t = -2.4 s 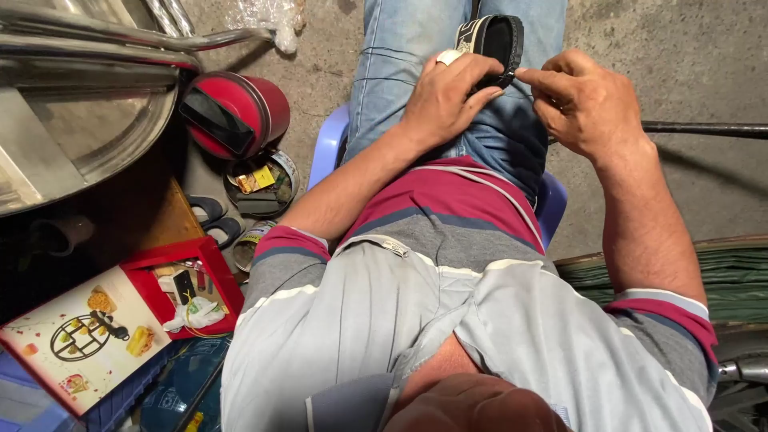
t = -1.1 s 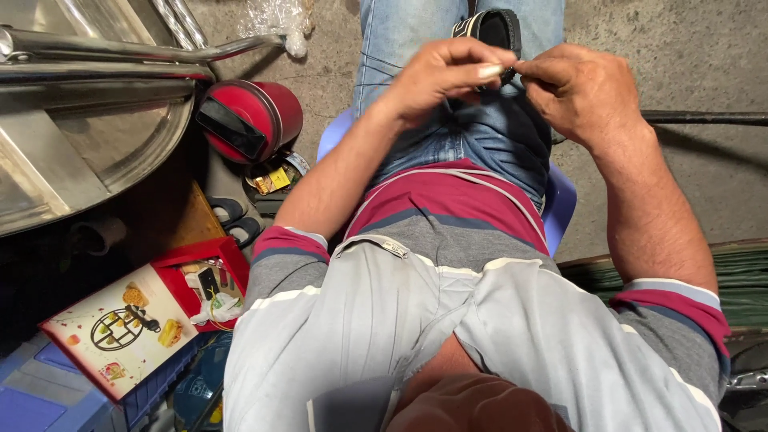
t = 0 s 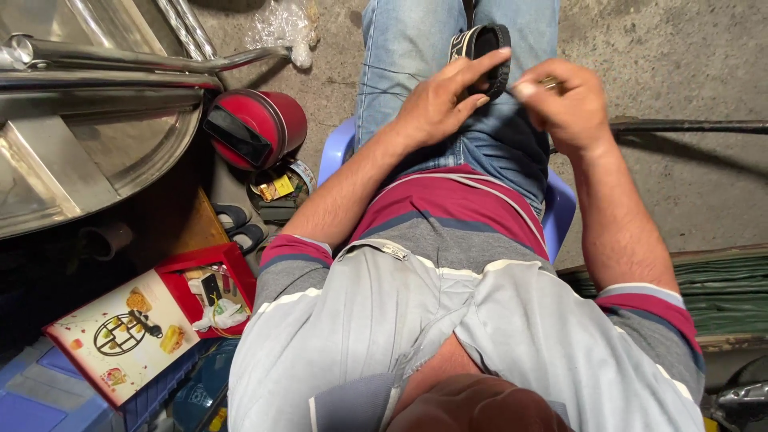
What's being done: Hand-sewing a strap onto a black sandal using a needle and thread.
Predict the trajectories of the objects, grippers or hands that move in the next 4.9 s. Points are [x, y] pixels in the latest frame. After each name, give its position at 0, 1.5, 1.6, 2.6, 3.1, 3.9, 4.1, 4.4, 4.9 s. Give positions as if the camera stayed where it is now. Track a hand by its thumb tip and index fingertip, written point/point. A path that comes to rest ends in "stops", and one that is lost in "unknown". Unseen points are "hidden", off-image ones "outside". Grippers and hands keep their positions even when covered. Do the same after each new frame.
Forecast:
black sandal with patterned strap: [482, 53] [475, 68] [475, 68] [475, 68] [478, 57] [495, 69] [488, 54] stops
brass-handled sewing awl: [548, 83] [550, 88] [550, 87] [513, 77] [517, 79] [516, 80] [523, 79] [533, 79] [552, 79]
black sewing thread: [386, 74] [503, 89] [504, 91] [427, 85] [387, 82] [390, 56] [395, 62] [394, 61] [388, 66]
left hand: [483, 99]/[502, 52] [460, 103]/[470, 120] [487, 103]/[496, 63] [391, 35]/outside [504, 92]/[504, 84] [480, 91]/[481, 93] [508, 85]/[518, 80] [488, 91]/[523, 76] [481, 92]/[514, 59]
right hand: [517, 87]/[521, 89] [523, 92]/[517, 83] [521, 90]/[515, 85] [539, 87]/[515, 75] [534, 91]/[518, 72] [536, 88]/[523, 75] [535, 91]/[522, 74] [535, 109]/[519, 78] [519, 83]/[520, 75]

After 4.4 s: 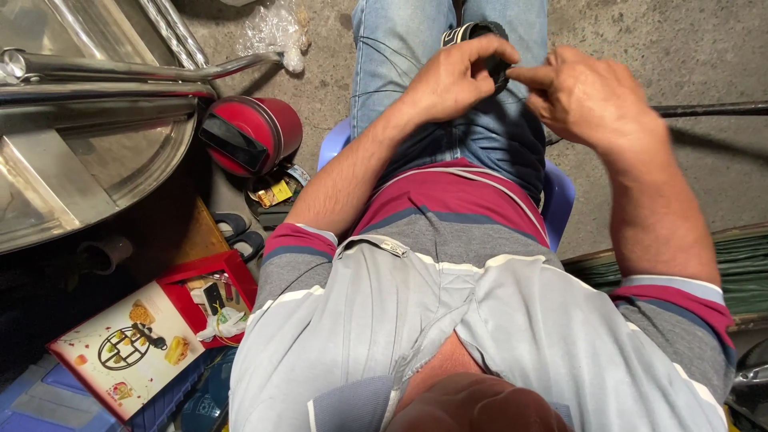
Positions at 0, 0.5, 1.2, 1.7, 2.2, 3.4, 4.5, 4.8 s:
black sandal with patterned strap: [482, 41] [479, 41] [476, 43] [475, 50] [473, 59] [473, 41] stops
brass-handled sewing awl: [526, 69] [545, 67] [540, 63] [513, 79] hidden [546, 67] [524, 71] [519, 72]
black sewing thread: [386, 58] [380, 62] [377, 52] [376, 69] [534, 74] [382, 89] [391, 63] [386, 66]
left hand: [482, 83]/[516, 66] [475, 84]/[506, 49] [486, 66]/[490, 58] [469, 71]/[471, 58] [460, 87]/[472, 84] [495, 91]/[496, 74] [505, 82]/[505, 76] [509, 82]/[509, 79]
right hand: [529, 98]/[512, 69] [513, 73]/[513, 65] [503, 72]/[511, 72] [491, 78]/[494, 73] [743, 16]/outside [516, 66]/[526, 65] [538, 77]/[518, 75] [539, 75]/[523, 64]

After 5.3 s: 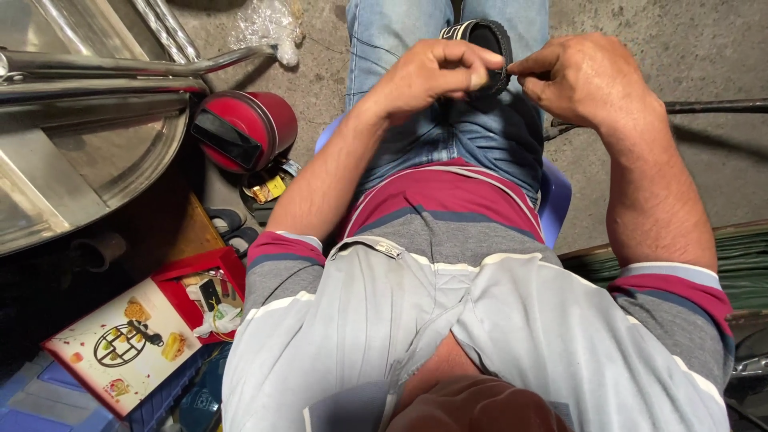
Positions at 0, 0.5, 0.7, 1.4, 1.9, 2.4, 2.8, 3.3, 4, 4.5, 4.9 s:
black sandal with patterned strap: [482, 46] [478, 34] [480, 39] [480, 37] [478, 35] [475, 48] [475, 47] [476, 42] [479, 55] [469, 57] [468, 56]
brass-handled sewing awl: [514, 72] [530, 69] [537, 68] [563, 64] [538, 55] [531, 63] [515, 76] [501, 73] [551, 59] [556, 71] [559, 80]
black sewing thread: [370, 60] [375, 63] [376, 65] [385, 58] [378, 60] [375, 61] [370, 65] [372, 59] [370, 64] [527, 64] [511, 63]
left hand: [483, 80]/[487, 81] [488, 77]/[521, 56] [490, 66]/[520, 50] [499, 63]/[501, 58] [494, 73]/[502, 58] [480, 79]/[484, 56] [465, 86]/[467, 57] [468, 71]/[472, 44] [482, 61]/[501, 36] [460, 64]/[468, 44] [450, 95]/[457, 92]
right hand: [536, 77]/[514, 66] [545, 91]/[521, 69] [567, 76]/[554, 42] [522, 81]/[530, 58] [502, 60]/[514, 62] [508, 74]/[513, 76] [491, 79]/[474, 71] [479, 72]/[479, 67] [512, 64]/[521, 68] [722, 97]/outside [525, 79]/[526, 43]

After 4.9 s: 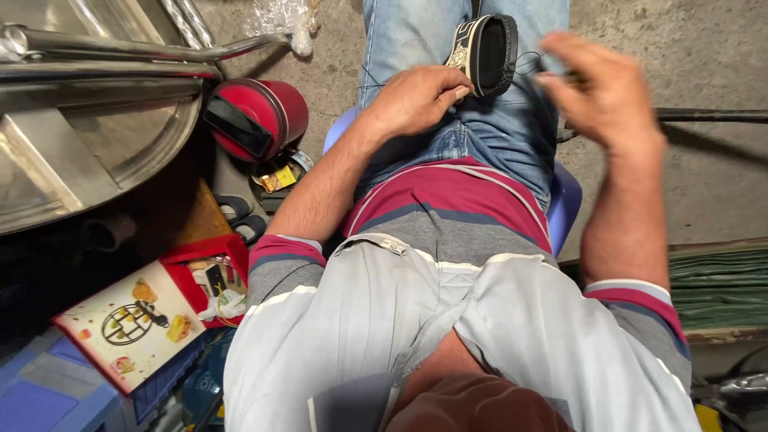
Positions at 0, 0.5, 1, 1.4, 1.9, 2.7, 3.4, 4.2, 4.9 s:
black sandal with patterned strap: [484, 54] [485, 48] [486, 50] [484, 23] [500, 16] [493, 21] [507, 15] [517, 10] [501, 11]
brass-handled sewing awl: [576, 82] [557, 66] [544, 71] [543, 74] [577, 46] [521, 62] [546, 51] [532, 53] [562, 78]
black sewing thread: [528, 62] [512, 69] [375, 89] [375, 89] [384, 85] [388, 63] [397, 62] [391, 62] [516, 63]
left hand: [463, 93]/[471, 90] [487, 94]/[490, 66] [489, 77]/[496, 35] [492, 69]/[507, 21] [515, 58]/[511, 64] [505, 72]/[503, 61] [532, 61]/[532, 59] [504, 51]/[513, 22] [494, 78]/[515, 20]
right hand: [541, 80]/[544, 43] [529, 70]/[529, 69] [516, 70]/[523, 75] [514, 66]/[518, 67] [543, 36]/[547, 36] [554, 82]/[529, 57] [568, 64]/[550, 46] [548, 67]/[540, 51] [541, 70]/[544, 73]

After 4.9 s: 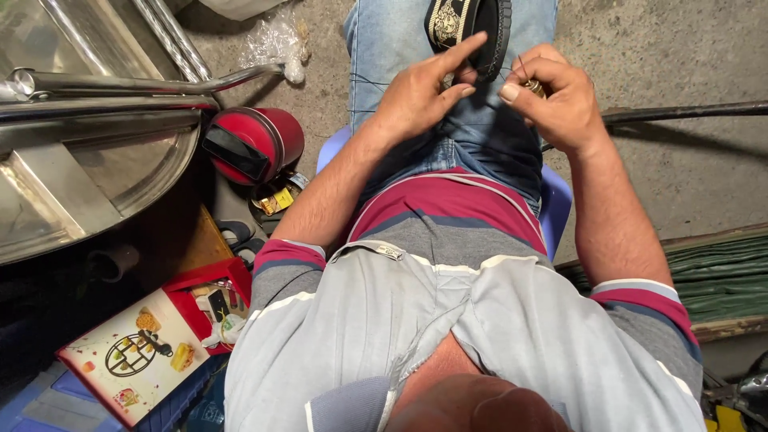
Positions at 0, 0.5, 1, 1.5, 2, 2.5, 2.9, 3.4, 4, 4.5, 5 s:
brass-handled sewing awl: [533, 85] [555, 84] [573, 83] [537, 75] [561, 60] [512, 56] [504, 63] [523, 56] hidden hidden [553, 72]
black sewing thread: [490, 74] [526, 59] [509, 78] [502, 70] [511, 65] [399, 31] [385, 41] [385, 40] [378, 32] [389, 39] [504, 65]
left hand: [471, 90]/[484, 36] [467, 59]/[473, 49] [462, 87]/[473, 84] [481, 101]/[488, 50] [500, 90]/[501, 48] [364, 24]/[328, 9] [491, 76]/[487, 65] [512, 72]/[511, 68] [489, 76]/[492, 76] [490, 76]/[525, 44] [481, 83]/[508, 38]
right hand: [513, 79]/[516, 82] [612, 18]/[617, 28] [569, 68]/[567, 37] [520, 74]/[512, 67] [534, 55]/[530, 47] [526, 81]/[516, 57] [529, 80]/[509, 60] [539, 65]/[525, 52] [521, 74]/[515, 64] [533, 90]/[523, 66] [516, 73]/[516, 70]

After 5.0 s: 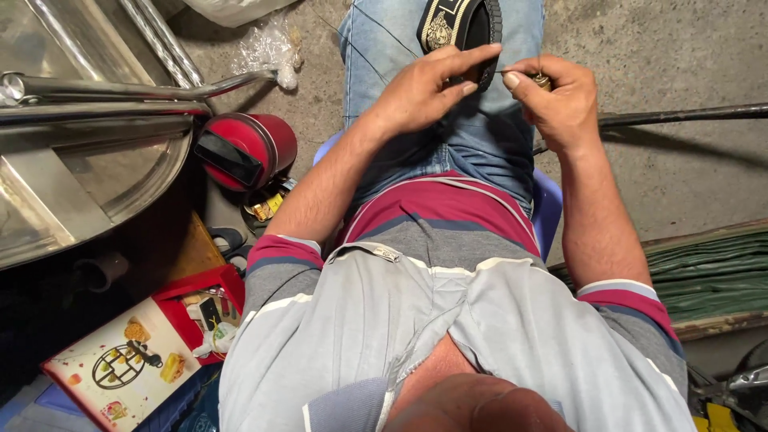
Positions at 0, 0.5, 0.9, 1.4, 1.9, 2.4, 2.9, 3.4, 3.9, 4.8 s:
brass-handled sewing awl: [541, 79] [536, 68] [542, 79] [530, 82] [497, 89] [514, 84] [531, 78] [541, 88] [544, 92] [497, 71]
black sewing thread: [494, 72] [477, 74] [483, 75] [470, 78] [463, 85] [518, 76] [493, 75] [495, 82] [453, 74] [371, 59]
left hand: [472, 89]/[498, 46] [449, 99]/[467, 43] [449, 101]/[466, 51] [445, 103]/[464, 52] [456, 89]/[473, 56] [443, 99]/[454, 88] [443, 74]/[473, 66] [488, 106]/[486, 60] [475, 76]/[487, 40] [482, 85]/[478, 75]
right hand: [506, 80]/[506, 76] [515, 65]/[521, 71] [517, 72]/[521, 71] [506, 84]/[504, 86] [475, 88]/[475, 83] [701, 49]/[708, 11] [504, 76]/[502, 75] [514, 87]/[503, 81] [511, 92]/[514, 97] [527, 83]/[503, 67]

